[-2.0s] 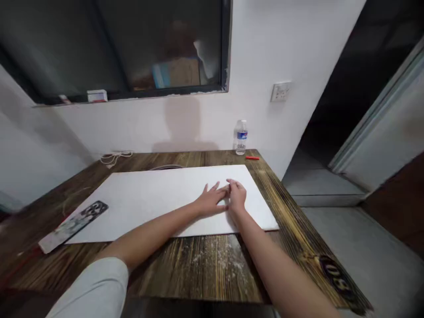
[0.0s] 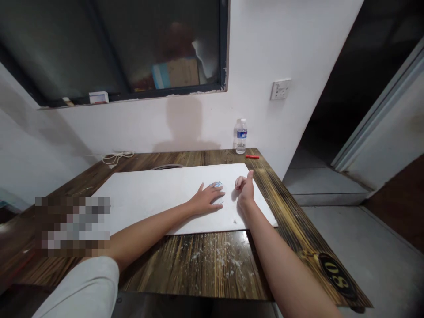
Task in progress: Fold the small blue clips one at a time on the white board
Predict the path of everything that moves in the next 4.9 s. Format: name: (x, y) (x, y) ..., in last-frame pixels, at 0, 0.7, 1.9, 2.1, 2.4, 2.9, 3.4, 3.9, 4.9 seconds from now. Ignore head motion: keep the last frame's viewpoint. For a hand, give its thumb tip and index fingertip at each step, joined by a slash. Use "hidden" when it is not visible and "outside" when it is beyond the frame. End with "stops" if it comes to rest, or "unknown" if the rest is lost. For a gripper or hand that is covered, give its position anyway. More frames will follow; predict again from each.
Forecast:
left hand: (223, 206)/(226, 195) (206, 208)/(207, 192) (206, 211)/(208, 209) (202, 222)/(209, 210) (196, 209)/(199, 202) (199, 221)/(206, 210) (198, 221)/(204, 205) (195, 209)/(197, 195) (197, 211)/(198, 200)
right hand: (253, 171)/(240, 187) (214, 192)/(211, 196) (213, 192)/(209, 194) (209, 198)/(205, 198) (213, 193)/(209, 193) (211, 199)/(206, 196) (220, 193)/(215, 193) (211, 202)/(207, 197) (208, 201)/(204, 191)

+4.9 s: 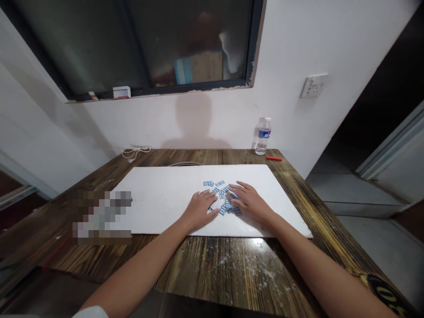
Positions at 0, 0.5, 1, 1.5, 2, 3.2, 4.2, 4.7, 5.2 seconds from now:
left hand: (219, 210)/(220, 199) (217, 208)/(214, 198) (217, 209)/(216, 191) (218, 209)/(215, 192) (218, 210)/(216, 191) (214, 204)/(207, 191) (218, 212)/(220, 197) (222, 221)/(228, 204) (222, 229)/(230, 222)
right hand: (232, 201)/(226, 190) (210, 195)/(211, 184) (217, 191)/(212, 185) (221, 188)/(216, 182) (220, 190)/(214, 185) (229, 184)/(224, 183) (245, 188)/(243, 176) (240, 188)/(242, 176) (231, 204)/(226, 180)

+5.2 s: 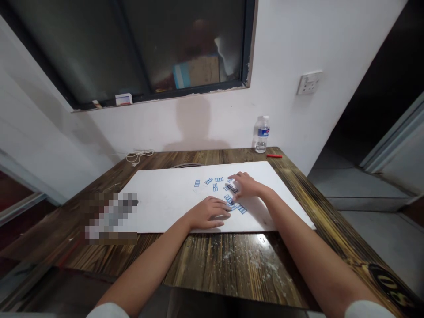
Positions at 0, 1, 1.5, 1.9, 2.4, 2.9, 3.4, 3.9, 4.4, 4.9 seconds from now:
left hand: (226, 226)/(233, 218) (219, 215)/(225, 209) (221, 219)/(228, 210) (222, 221)/(226, 217) (221, 216)/(227, 212) (224, 227)/(232, 219) (223, 221)/(230, 215) (224, 225)/(228, 223) (217, 205)/(223, 209) (204, 196)/(202, 195)
right hand: (233, 202)/(228, 179) (230, 205)/(229, 190) (235, 198)/(238, 186) (227, 197)/(231, 186) (233, 213)/(227, 192) (225, 207)/(225, 192) (221, 204)/(223, 192) (234, 208)/(232, 190) (221, 198)/(225, 192) (219, 200)/(219, 193)

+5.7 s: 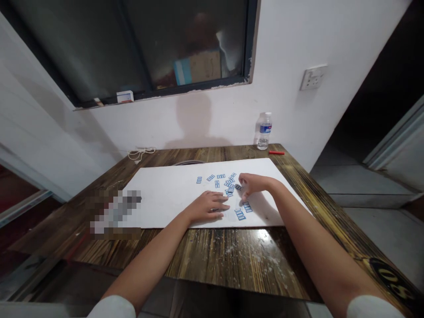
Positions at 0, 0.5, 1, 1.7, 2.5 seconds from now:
left hand: (223, 216)/(230, 209) (233, 229)/(244, 209) (233, 216)/(236, 198) (228, 208)/(229, 193) (223, 202)/(226, 196)
right hand: (244, 199)/(239, 185) (247, 206)/(241, 187) (247, 207)/(237, 186) (230, 201)/(226, 189) (239, 183)/(233, 178)

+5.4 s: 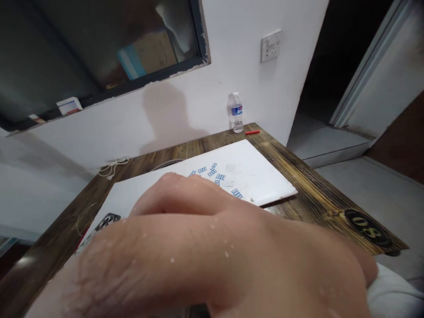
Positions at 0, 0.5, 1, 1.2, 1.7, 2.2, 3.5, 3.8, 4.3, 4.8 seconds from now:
small blue clip: (216, 186) (216, 186) (216, 186) (216, 186) (216, 186) (216, 187) (221, 181) (220, 178) (205, 192) (206, 199)

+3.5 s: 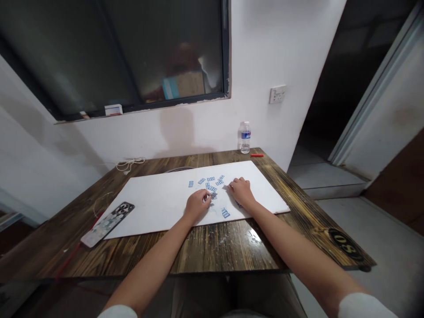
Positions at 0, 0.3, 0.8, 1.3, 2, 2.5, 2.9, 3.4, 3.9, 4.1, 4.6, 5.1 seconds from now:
small blue clip: (225, 213) (225, 213) (225, 213) (225, 213) (225, 213) (225, 213) (225, 213) (225, 213) (225, 213) (225, 213) (225, 211) (220, 206)
small blue clip: hidden hidden hidden hidden hidden hidden (239, 201) (231, 198) (220, 195) (217, 195) hidden hidden
small blue clip: (208, 196) (210, 197) (210, 193) (212, 198) (212, 194) (212, 194) (211, 192) (213, 194) (217, 199) (217, 197) (212, 193) (212, 194)
small blue clip: (229, 188) (228, 185) (215, 193) (216, 198) (215, 195) hidden hidden hidden hidden hidden hidden hidden
left hand: (209, 198)/(210, 199) (210, 198)/(210, 201) (211, 195)/(210, 199) (213, 197)/(213, 198) (214, 197)/(211, 196) (213, 197)/(210, 195) (210, 196)/(208, 193) (212, 197)/(211, 195) (219, 201)/(217, 200) (217, 200)/(215, 199) (212, 196)/(210, 196) (213, 197)/(211, 198)
right hand: (229, 186)/(230, 189) (232, 186)/(231, 189) (217, 193)/(218, 198) (216, 198)/(216, 201) (216, 196)/(216, 195) (220, 194)/(221, 194) (238, 206)/(237, 198) (229, 198)/(231, 198) (218, 198)/(219, 192) (218, 201)/(219, 196) (227, 217)/(222, 210) (221, 200)/(222, 202)

